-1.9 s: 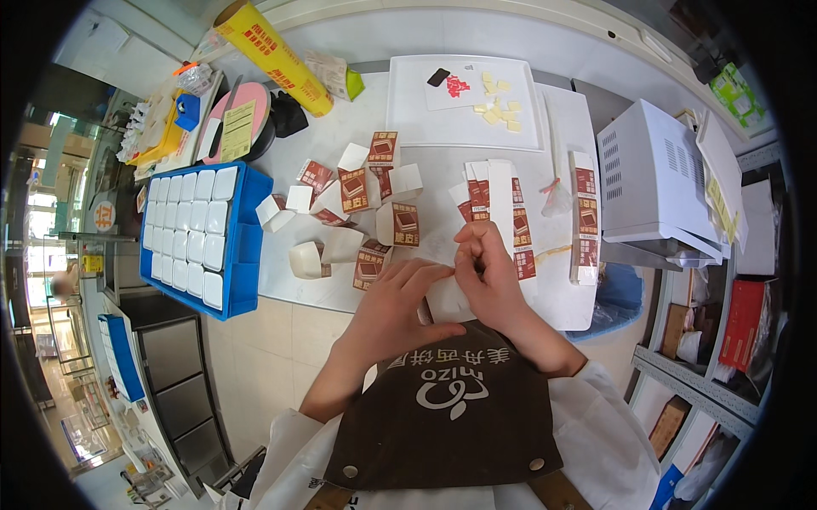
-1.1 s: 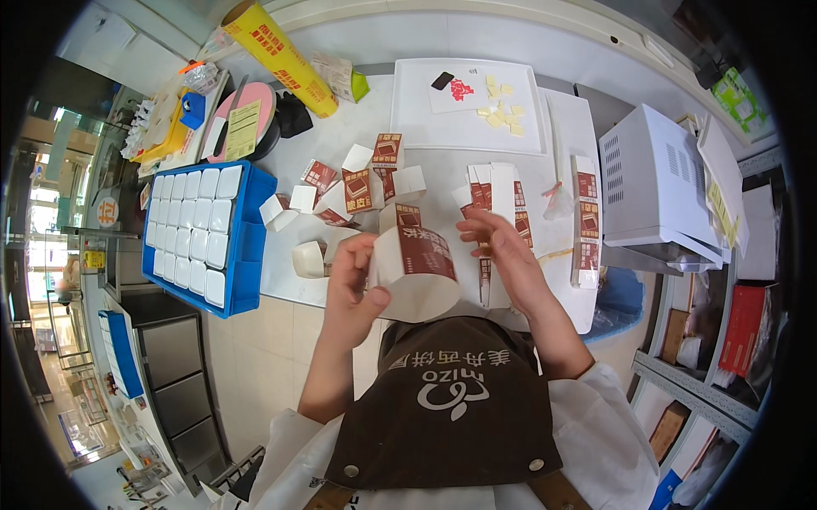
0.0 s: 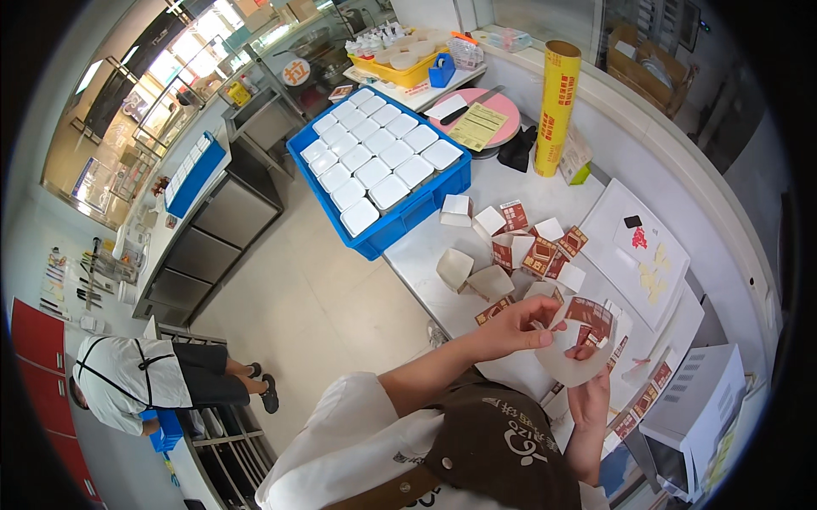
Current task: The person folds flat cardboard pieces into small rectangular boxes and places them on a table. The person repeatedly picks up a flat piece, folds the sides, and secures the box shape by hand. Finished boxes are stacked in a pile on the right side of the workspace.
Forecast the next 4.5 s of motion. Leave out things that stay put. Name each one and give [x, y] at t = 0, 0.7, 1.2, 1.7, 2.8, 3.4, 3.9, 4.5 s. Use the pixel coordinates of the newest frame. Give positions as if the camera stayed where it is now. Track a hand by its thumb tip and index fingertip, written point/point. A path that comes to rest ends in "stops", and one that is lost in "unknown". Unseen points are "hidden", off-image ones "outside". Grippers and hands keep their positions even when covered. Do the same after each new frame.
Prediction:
red and white cardboard sleeve: [577, 339] [508, 259] [522, 227] stops
red and white cardboard sleeve: [619, 334] [619, 334] [619, 334] [591, 350] [581, 374] [567, 370] [576, 355] [592, 374]
left hand: [550, 345]/[565, 315] [491, 265]/[505, 269] [510, 236]/[518, 255] [538, 293]/[544, 306] [548, 274]/[546, 290] [543, 311]/[544, 325] [533, 337]/[534, 341] [547, 377]/[546, 361]
right hand: [593, 366]/[585, 353] [578, 394]/[590, 388] [562, 401]/[589, 398] [559, 393]/[585, 386] [559, 421]/[556, 417] [556, 359]/[543, 356] [539, 373]/[561, 346] [563, 372]/[573, 355]

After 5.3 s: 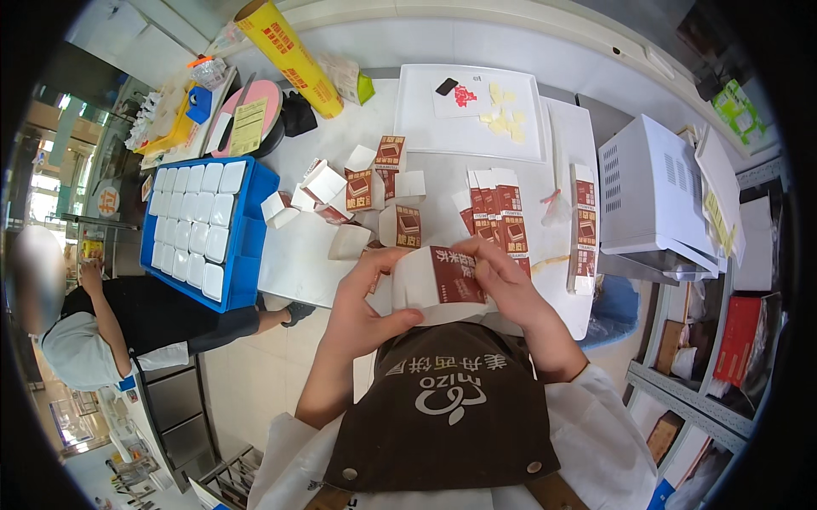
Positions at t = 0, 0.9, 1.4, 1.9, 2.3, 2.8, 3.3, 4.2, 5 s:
red and white cardboard sleeve: [438, 283] [299, 220] [293, 223] [293, 223] [293, 223] [293, 223] [293, 223] [333, 238] [333, 240]
flat red printed cardboard strip: [514, 232] [514, 232] [512, 235] [513, 234] [462, 227] [441, 223] [459, 254] [504, 228] [473, 220]
left hand: [426, 320]/[409, 258] [289, 239]/[317, 232] [303, 248]/[329, 244] [417, 245]/[433, 250] [465, 220]/[460, 216] [436, 218]/[436, 211] [440, 226]/[435, 207] [323, 255]/[312, 235] [291, 227]/[284, 213]
right hand: [466, 266]/[449, 254] [502, 276]/[522, 249] [512, 273]/[525, 250] [509, 267]/[514, 251] [481, 286]/[477, 261] [488, 285]/[475, 258] [490, 285]/[479, 257] [520, 264]/[523, 245] [410, 259]/[401, 230]

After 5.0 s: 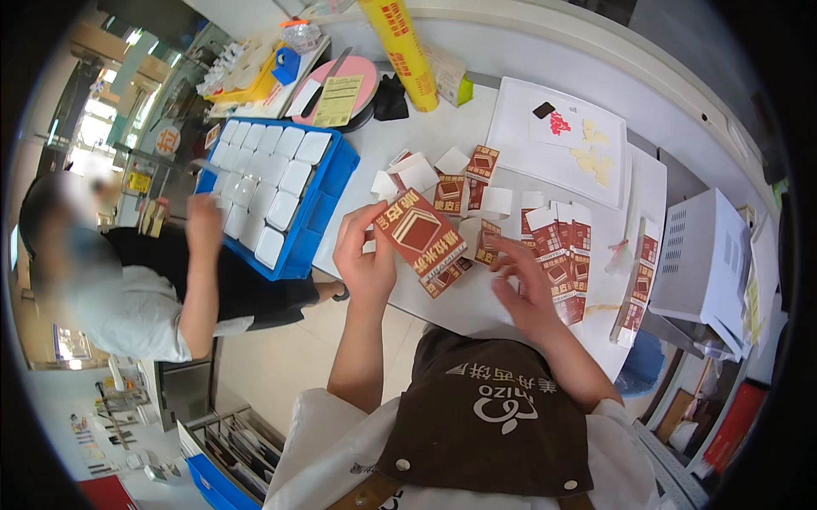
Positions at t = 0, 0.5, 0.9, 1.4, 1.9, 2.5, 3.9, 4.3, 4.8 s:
red and white cardboard sleeve: [424, 242] [451, 246] [465, 235] [469, 286] [478, 277] [486, 274] [497, 286] [503, 300] [483, 265]
left hand: [386, 220]/[382, 204] [417, 261]/[428, 230] [443, 270]/[441, 245] [446, 283]/[454, 283] [465, 300]/[465, 270] [475, 313]/[471, 245] [445, 238]/[479, 256] [460, 254]/[487, 270] [457, 257]/[468, 267]
right hand: [495, 280]/[495, 250] [500, 233]/[478, 233] [513, 227]/[492, 222] [487, 306]/[488, 241] [488, 311]/[486, 249] [498, 307]/[493, 247] [516, 260]/[501, 247] [504, 280]/[510, 257] [491, 262]/[488, 258]

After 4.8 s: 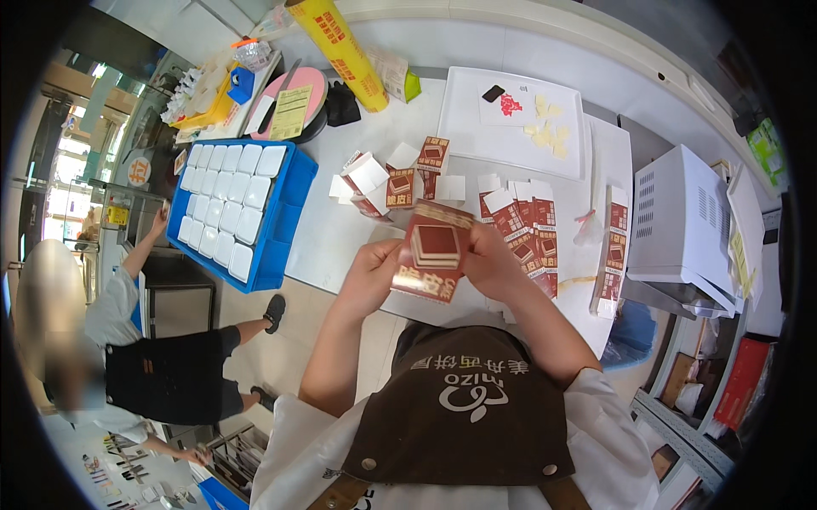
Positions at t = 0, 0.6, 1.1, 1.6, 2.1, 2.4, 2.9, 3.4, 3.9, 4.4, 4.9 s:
red and white cardboard sleeve: [434, 251] [387, 258] [364, 248] [412, 280] [362, 285] [291, 302] [277, 304] [305, 289] [330, 276] [338, 278] [331, 276]
white-lidded square dessert container: [248, 224] [248, 224] [248, 224] [248, 224] [248, 224] [248, 224] [277, 240] [310, 257] [347, 275] [354, 279] [355, 279]
left hand: [405, 245]/[420, 255] [394, 242]/[395, 256] [382, 246]/[396, 241] [366, 255]/[390, 236] [327, 292]/[323, 256] [272, 303]/[281, 282] [256, 306]/[268, 284] [265, 310]/[275, 294] [316, 265]/[328, 253] [324, 263]/[333, 263] [319, 260]/[336, 263]
right hand: [440, 247]/[439, 243] [427, 249]/[440, 262] [442, 243]/[434, 266] [438, 261]/[452, 267] [366, 267]/[367, 270] [298, 238]/[308, 241] [266, 212]/[273, 209] [281, 232]/[287, 235] [362, 260]/[374, 259] [371, 267]/[383, 266] [372, 267]/[383, 265]

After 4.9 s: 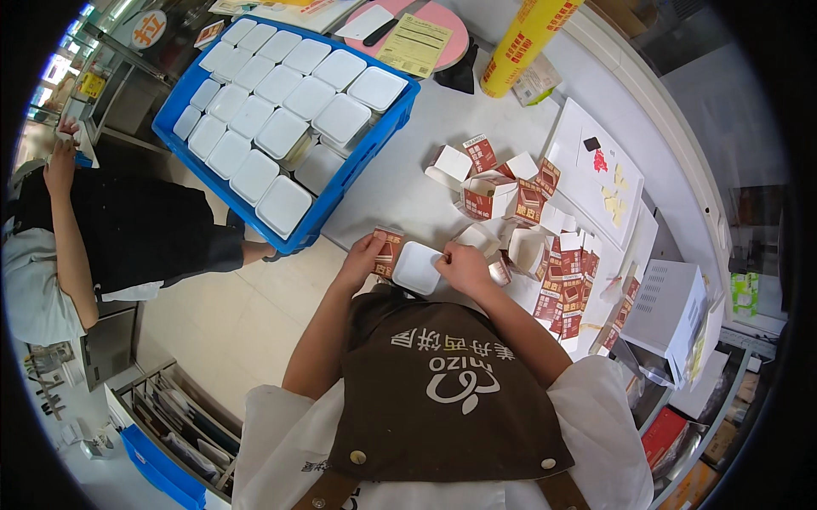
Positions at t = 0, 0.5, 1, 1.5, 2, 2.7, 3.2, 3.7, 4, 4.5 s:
red and white cardboard sleeve: [387, 254] [393, 253] [399, 246] [388, 253] [396, 249] [392, 249] [396, 256] [397, 262] [399, 259] [402, 266]
white-lidded square dessert container: [417, 268] [416, 262] [415, 268] [408, 275] [400, 273] [398, 272] [401, 278] [400, 282] [400, 281] [403, 273]
left hand: [381, 232]/[393, 240] [378, 224]/[387, 223] [384, 222]/[395, 220] [362, 243]/[368, 231] [378, 232]/[387, 235] [382, 272]/[369, 239] [388, 279]/[376, 246] [389, 276]/[379, 245] [389, 268]/[380, 240] [379, 245]/[395, 241]
right hand: [440, 260]/[448, 260] [439, 256]/[446, 257] [437, 266]/[441, 276] [437, 259]/[432, 237] [419, 261]/[411, 226] [411, 259]/[405, 229] [413, 266]/[409, 238] [411, 269]/[412, 241] [413, 272]/[413, 241] [422, 268]/[415, 248]

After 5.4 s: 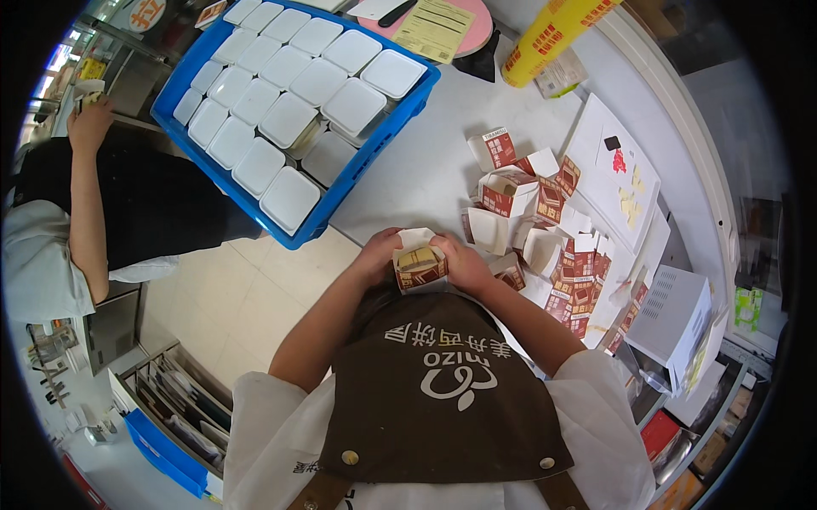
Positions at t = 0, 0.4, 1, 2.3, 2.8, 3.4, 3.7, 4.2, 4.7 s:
red and white cardboard sleeve: [419, 260] [416, 261] [422, 265] [423, 266] [423, 276] [412, 252] [412, 242] [447, 256] [447, 256]
white-lidded square dessert container: [419, 268] [416, 268] [423, 270] [423, 270] [423, 277] [411, 253] [411, 243] [447, 258] [447, 258]
left hand: [405, 239]/[415, 235] [400, 253]/[409, 249] [393, 259]/[402, 239] [400, 283]/[398, 248] [404, 300]/[397, 257] [401, 269]/[387, 228] [401, 260]/[377, 217] [507, 315]/[516, 307] [588, 313]/[582, 279]
right hand: [437, 262]/[432, 241] [437, 259]/[424, 238] [441, 272]/[432, 242] [438, 282]/[445, 246] [439, 292]/[444, 259] [419, 265]/[433, 234] [466, 274]/[470, 244] [565, 311]/[588, 295] [577, 340]/[588, 316]

